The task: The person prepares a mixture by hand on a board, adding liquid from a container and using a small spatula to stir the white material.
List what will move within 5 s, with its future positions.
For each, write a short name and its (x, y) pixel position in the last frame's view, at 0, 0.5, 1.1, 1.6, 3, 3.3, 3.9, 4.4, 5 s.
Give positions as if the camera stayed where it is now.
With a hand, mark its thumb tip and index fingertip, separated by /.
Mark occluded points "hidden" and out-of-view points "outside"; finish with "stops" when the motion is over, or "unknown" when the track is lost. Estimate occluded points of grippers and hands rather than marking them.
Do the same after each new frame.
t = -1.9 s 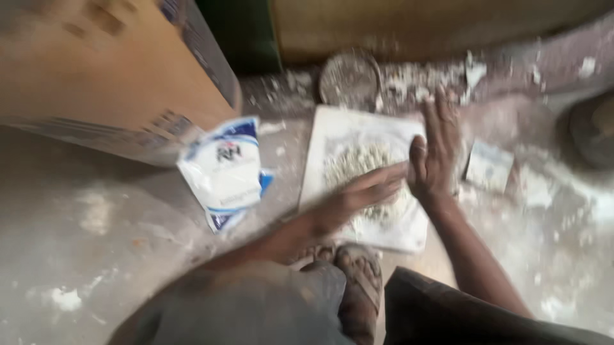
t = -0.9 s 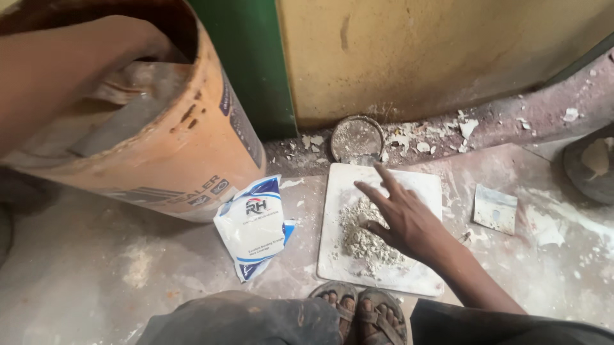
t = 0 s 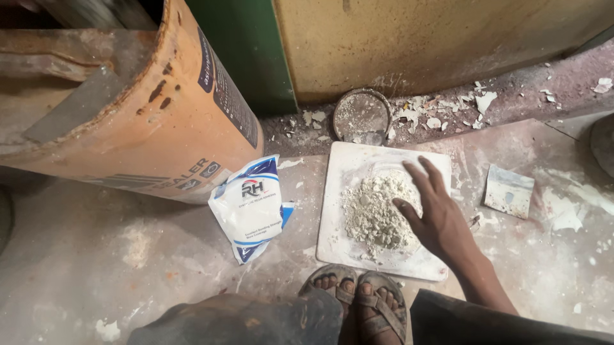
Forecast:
white square mixing board: (385, 211) (385, 211) (385, 211) (385, 211) (391, 193) (392, 196) (386, 186) stops
stained brown cup: hidden hidden (343, 197) (355, 204) (371, 179) (370, 173) (371, 173) (366, 174) (363, 179)
right hand: (394, 203)/(405, 167) (429, 211)/(442, 178) (427, 202)/(430, 184) (391, 252)/(381, 228) (405, 279)/(381, 252) (404, 285)/(388, 254) (409, 288)/(394, 271) (404, 214)/(405, 206) (398, 234)/(398, 217)

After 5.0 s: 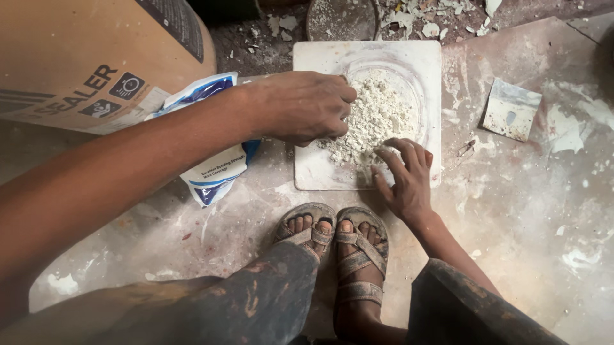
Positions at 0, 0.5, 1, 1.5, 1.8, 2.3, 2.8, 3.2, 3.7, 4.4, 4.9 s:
white square mixing board: (367, 115) (367, 115) (367, 115) (367, 115) (363, 79) (363, 74) (359, 82) (367, 86) (362, 82) (359, 71) (359, 71)
stained brown cup: (336, 103) (345, 97) (356, 90) (408, 36) (407, 16) outside outside outside outside (428, 103) (429, 91)
left hand: (334, 127)/(313, 125) (332, 128)/(312, 126) (360, 111)/(326, 101) (412, 46)/(413, 40) (400, 16)/(401, 7) outside outside outside outside (379, 157)/(406, 141) (357, 184)/(380, 157)
right hand: (378, 168)/(379, 149) (354, 191)/(366, 159) (363, 186)/(373, 164) (365, 160)/(384, 128) (395, 148)/(434, 88) (346, 157)/(396, 122) (414, 64)/(451, 32) (431, 48)/(443, 46) (399, 74)/(426, 20) (403, 141)/(459, 77) (421, 128)/(451, 58)

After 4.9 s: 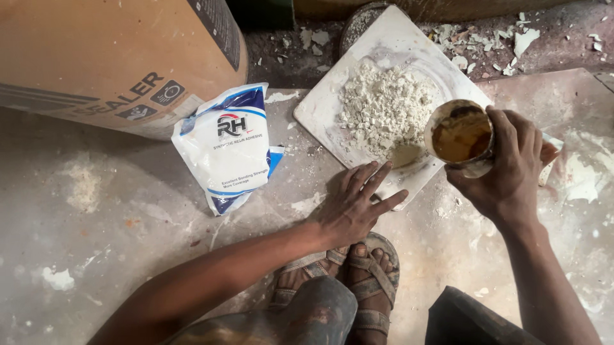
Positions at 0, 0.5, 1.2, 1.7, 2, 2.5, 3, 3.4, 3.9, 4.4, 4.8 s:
stained brown cup: (462, 137) (463, 118) (465, 112) (470, 102) (477, 104) (474, 93) (515, 83) (486, 160) (388, 200) (333, 187) (312, 186)
left hand: (375, 214)/(405, 192) (371, 214)/(399, 195) (373, 208)/(395, 189) (351, 159)/(317, 119) (335, 132)/(306, 95) (327, 115)/(310, 78) (358, 150)/(357, 120) (366, 195)/(372, 165) (393, 225)/(380, 176) (340, 212)/(311, 166) (328, 212)/(288, 169)
right hand: (449, 169)/(490, 111) (457, 158)/(488, 90) (460, 154)/(489, 85) (462, 141)/(502, 75) (469, 143)/(511, 76) (472, 132)/(508, 68) (478, 127)/(559, 65) (450, 184)/(520, 154) (365, 223)/(432, 184) (430, 184)/(478, 158) (449, 191)/(496, 167)

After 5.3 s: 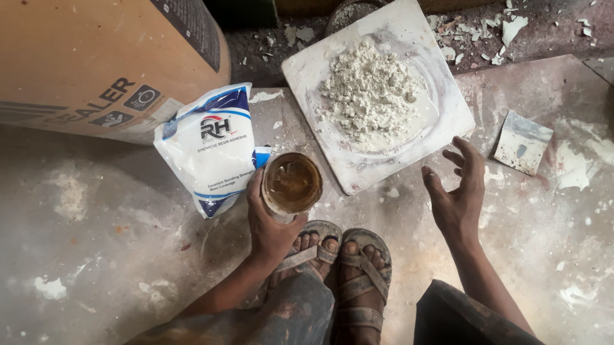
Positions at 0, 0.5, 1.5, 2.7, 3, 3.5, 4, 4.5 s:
stained brown cup: (292, 186) (301, 180) (307, 184) stops
flat metal scraper blade: (523, 143) (523, 143) (473, 131) (445, 135) (450, 130) (435, 147) (419, 170) (478, 135)
left hand: (305, 209)/(258, 172) (311, 208)/(267, 169) (355, 230)/(374, 220) (362, 239)/(372, 207) stops
right hand: (424, 171)/(455, 140) (494, 156)/(546, 143) (468, 139)/(477, 136) (444, 145)/(451, 146) (461, 147)/(473, 135) (455, 160)/(444, 151) (432, 188)/(421, 177) (502, 124)/(507, 118)

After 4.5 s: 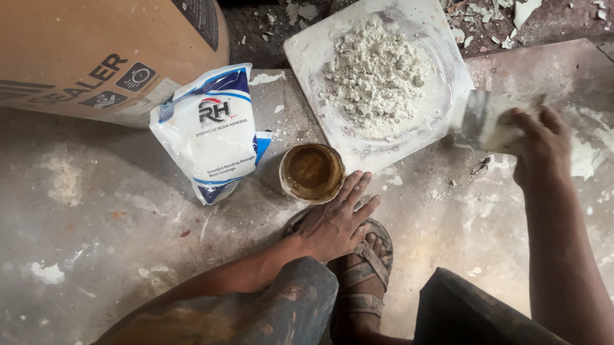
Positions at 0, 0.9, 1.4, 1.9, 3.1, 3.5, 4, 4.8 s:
flat metal scraper blade: (493, 123) (477, 105) (476, 89) (470, 81) (436, 73) (477, 73) (473, 98) (470, 101)
left hand: (366, 231)/(377, 199) (368, 227)/(383, 188) (390, 206)/(398, 166) (383, 185)/(384, 150) (372, 203)/(387, 175) (375, 202)/(387, 175) (375, 200)/(387, 174) (376, 206)/(387, 178)
right hand: (514, 113)/(518, 107) (475, 100)/(496, 94) (472, 86)/(488, 77) (469, 73)/(483, 60) (433, 70)/(439, 56) (484, 71)/(500, 53) (474, 95)/(487, 86) (472, 97)/(479, 86)

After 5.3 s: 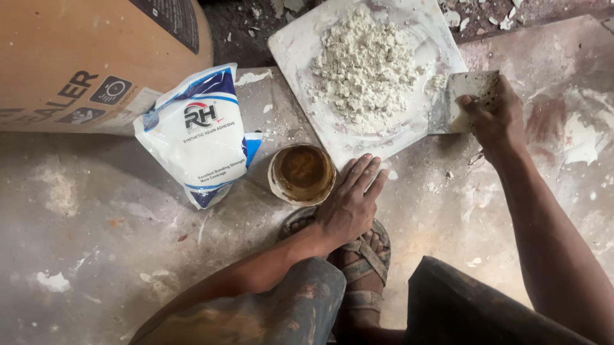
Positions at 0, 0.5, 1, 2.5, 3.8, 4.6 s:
flat metal scraper blade: (463, 102) (457, 118) (456, 116) (413, 88) (455, 89) (463, 112)
right hand: (463, 99)/(471, 87) (458, 111)/(469, 99) (458, 111)/(470, 104) (434, 94)/(425, 94) (457, 86)/(458, 100) (466, 108)/(473, 111)

